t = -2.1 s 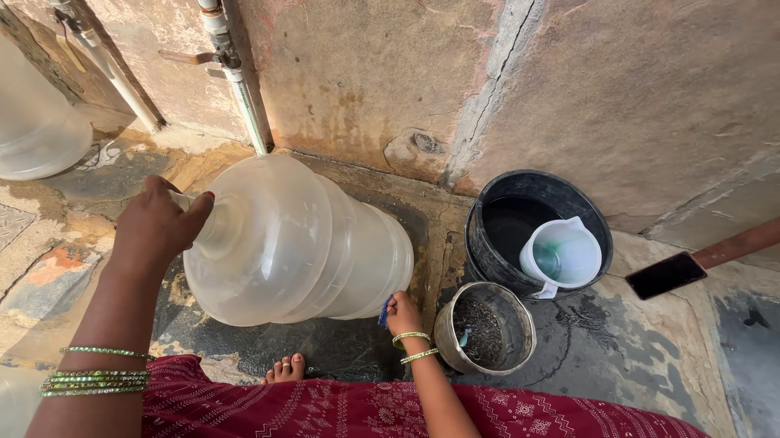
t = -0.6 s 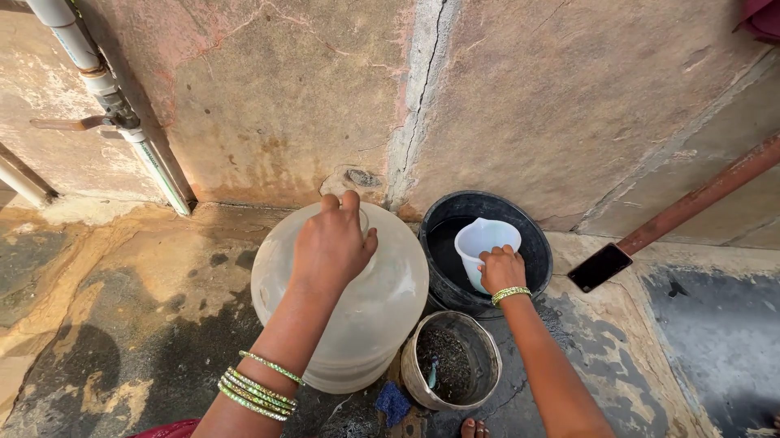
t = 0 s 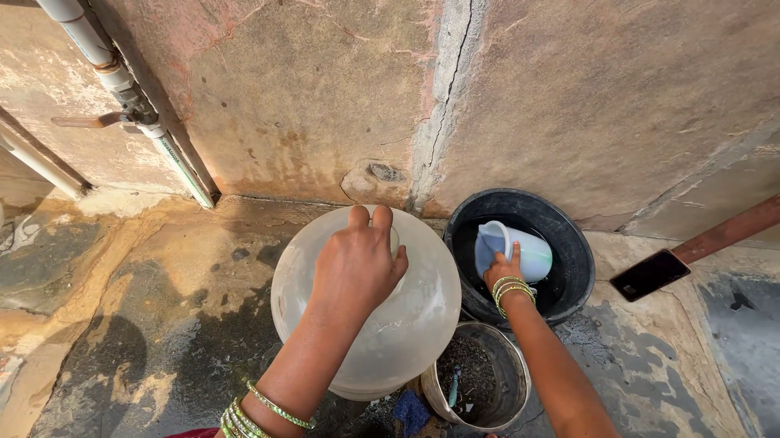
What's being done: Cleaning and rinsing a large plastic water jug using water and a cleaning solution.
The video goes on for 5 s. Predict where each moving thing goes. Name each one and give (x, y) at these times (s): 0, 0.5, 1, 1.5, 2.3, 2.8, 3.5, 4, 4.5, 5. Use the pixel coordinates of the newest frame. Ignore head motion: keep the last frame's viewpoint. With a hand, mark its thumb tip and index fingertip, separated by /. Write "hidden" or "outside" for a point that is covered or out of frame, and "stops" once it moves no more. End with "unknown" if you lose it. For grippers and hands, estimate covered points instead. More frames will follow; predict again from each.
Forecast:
large clear plastic water jug: (366, 304) (360, 316) (362, 334) (368, 327) (372, 318) stops
white plastic mug with green stain: (513, 252) (494, 255) (511, 244) (440, 175) (432, 163) (436, 157) (436, 153) (437, 141) (453, 152) (534, 252)
left hand: (399, 252)/(376, 223) (399, 250)/(378, 226) (404, 260)/(373, 217) (422, 243)/(391, 197) (422, 241)/(403, 201) (420, 242)/(400, 201) (420, 240)/(398, 200) (418, 240)/(401, 204) (417, 239)/(399, 203) (424, 257)/(379, 210)
right hand: (495, 279)/(494, 276) (489, 281)/(490, 277) (505, 250)/(522, 238) (448, 241)/(451, 228) (453, 218)/(447, 216) (455, 212)/(448, 209) (453, 207)/(446, 201) (449, 202)/(448, 200) (463, 201)/(458, 194) (507, 242)/(522, 242)

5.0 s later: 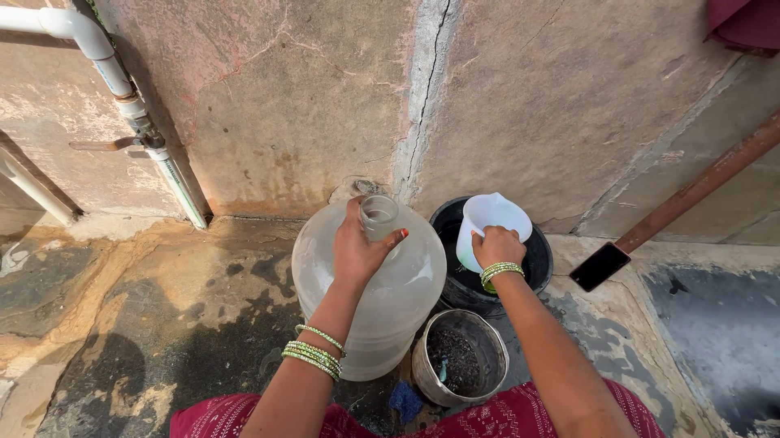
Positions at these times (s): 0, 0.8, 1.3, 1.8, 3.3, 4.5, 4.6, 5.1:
large clear plastic water jug: (369, 286) (295, 232) (318, 259) (318, 274) (368, 168) (396, 302) (395, 297) (431, 200)
white plastic mug with green stain: (492, 231) (504, 287) stops
left hand: (407, 235)/(370, 201) (29, 229)/(7, 197) (74, 246)/(76, 229) (39, 250)/(78, 277) (115, 252)/(154, 253) (182, 268)/(192, 321) (185, 269)/(188, 316) (102, 233)/(127, 204)
right hand: (473, 232)/(485, 232) (491, 209)/(463, 224) (469, 209)/(454, 217) (479, 234)/(474, 253) (608, 197)/(618, 116) (525, 217)/(511, 232) (519, 220)/(510, 238) (682, 212)/(625, 175)

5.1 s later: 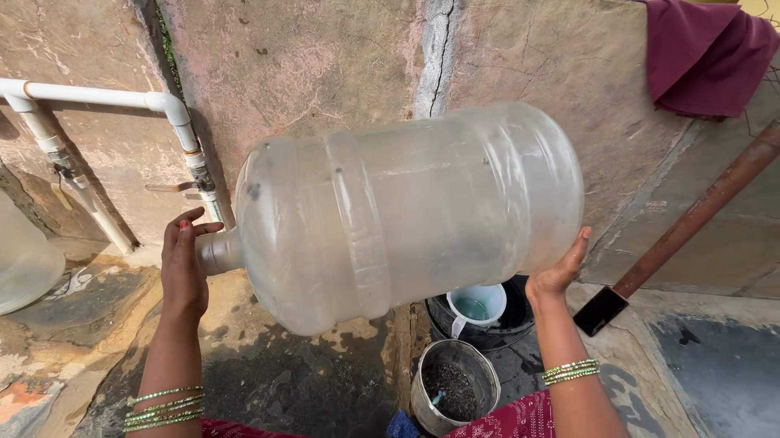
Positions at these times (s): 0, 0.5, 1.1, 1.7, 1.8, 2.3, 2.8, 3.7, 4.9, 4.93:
large clear plastic water jug: (405, 215) (386, 289) (389, 265) (415, 205) (417, 214) (407, 303) (415, 221) (402, 218) (398, 301) (398, 307)
left hand: (187, 227)/(201, 213) (240, 266)/(229, 281) (199, 242)/(227, 276) (203, 248)/(225, 236) (212, 246)/(237, 245) (245, 274)/(253, 310) (199, 237)/(229, 235) (188, 236)/(215, 239) (242, 270)/(243, 288) (241, 272)/(241, 289)
right hand: (594, 228)/(563, 204) (497, 252)/(497, 267) (538, 223)/(524, 225) (603, 230)/(579, 201) (608, 243)/(588, 207) (496, 249)/(515, 276) (611, 242)/(591, 213) (567, 242)/(551, 220) (507, 248)/(515, 266) (504, 249)/(509, 266)

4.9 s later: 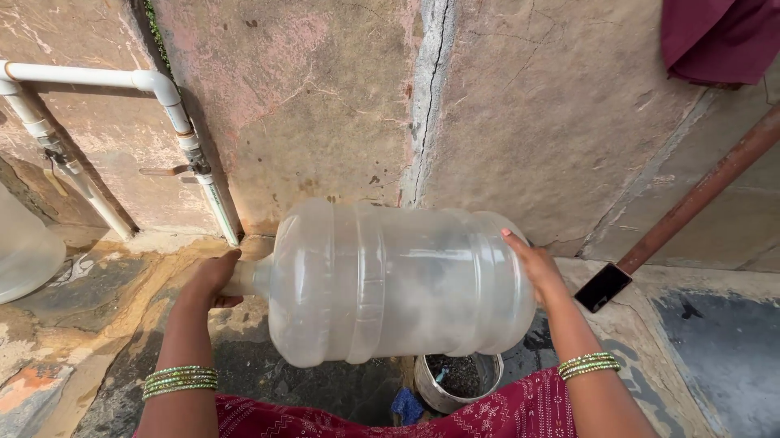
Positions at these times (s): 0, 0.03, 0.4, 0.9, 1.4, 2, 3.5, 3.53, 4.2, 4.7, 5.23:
large clear plastic water jug: (396, 283) (396, 289) (391, 188) (395, 297) (417, 192) (396, 266) (283, 192) (281, 192) (284, 195) (280, 211) (298, 226)
left hand: (237, 252)/(239, 271) (236, 254)/(237, 271) (147, 226)/(126, 183) (229, 253)/(231, 305) (180, 222)/(197, 204) (220, 250)/(239, 270) (253, 285)/(272, 274) (253, 286)/(272, 275) (250, 291)/(271, 279) (254, 300)/(272, 290) (286, 319)/(298, 311)
right hand: (507, 229)/(514, 247) (504, 230)/(509, 248) (651, 216)/(590, 198) (500, 239)/(504, 259) (592, 230)/(565, 195) (490, 212)/(497, 226) (184, 258)/(185, 134) (185, 253)/(187, 131) (247, 156)/(260, 77) (196, 246)/(202, 147) (243, 166)/(267, 114)

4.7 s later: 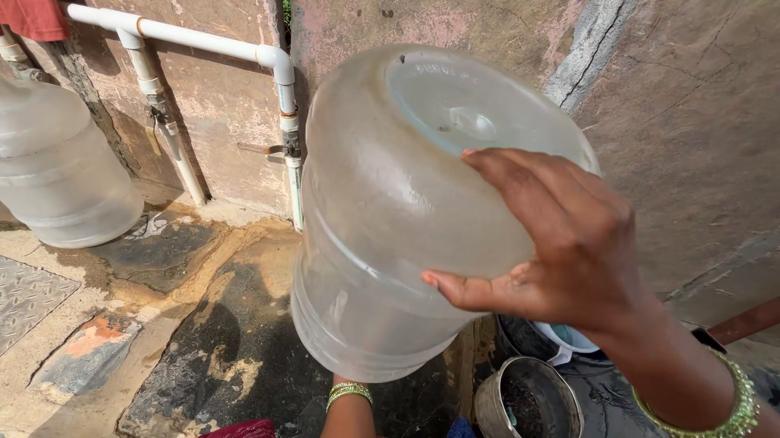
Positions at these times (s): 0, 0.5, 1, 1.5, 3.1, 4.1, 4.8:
large clear plastic water jug: (420, 219) (409, 231) (448, 244) (444, 224) hidden (475, 296) (489, 301)
left hand: (342, 298)/(358, 289) (363, 320)/(373, 313) (369, 315)/(379, 306) (371, 312)/(383, 301) (406, 362)/(408, 369) (569, 395)/(570, 376) (566, 399)/(565, 379)
right hand: (429, 274)/(473, 158) (404, 165)/(436, 111) (422, 332)/(472, 233) (414, 320)/(463, 214) unknown

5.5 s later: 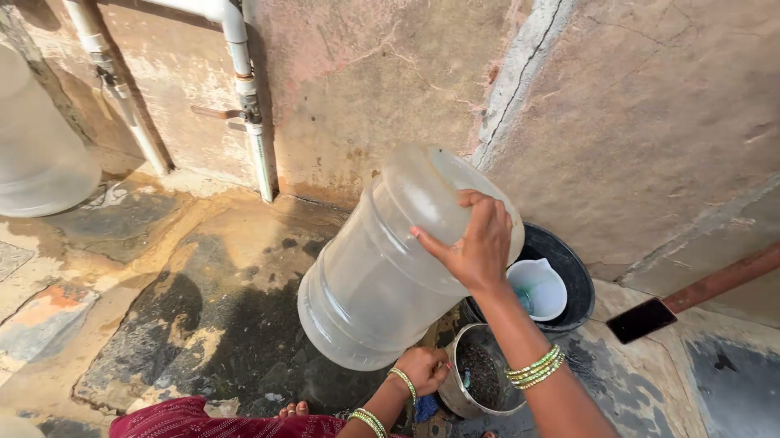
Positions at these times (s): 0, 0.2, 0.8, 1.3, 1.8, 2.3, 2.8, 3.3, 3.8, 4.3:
large clear plastic water jug: (396, 262) (402, 191) (386, 216) (371, 252) (432, 254) (428, 252) (419, 260) (413, 270) stops
white plastic mug with green stain: (535, 290) (535, 290) (535, 290) (529, 280) (543, 268) (513, 276) (521, 261) (525, 192) (514, 202) (519, 198)
left hand: (443, 367)/(440, 361) (364, 321)/(359, 305) (293, 162)/(266, 146) (394, 211)/(372, 178) (453, 228)/(441, 194) (449, 232)/(436, 197) (451, 231)/(433, 197) (449, 232)/(432, 193) (449, 233)/(429, 188) (447, 233)/(427, 189)
right hand: (419, 231)/(465, 199) (503, 179)/(568, 166) (504, 252)/(502, 259) (504, 308)/(520, 293) (526, 279)/(530, 277) (499, 291)/(500, 291) (517, 255)/(529, 253) (544, 182)/(556, 175) (519, 194)/(528, 179) (518, 187)/(526, 172)

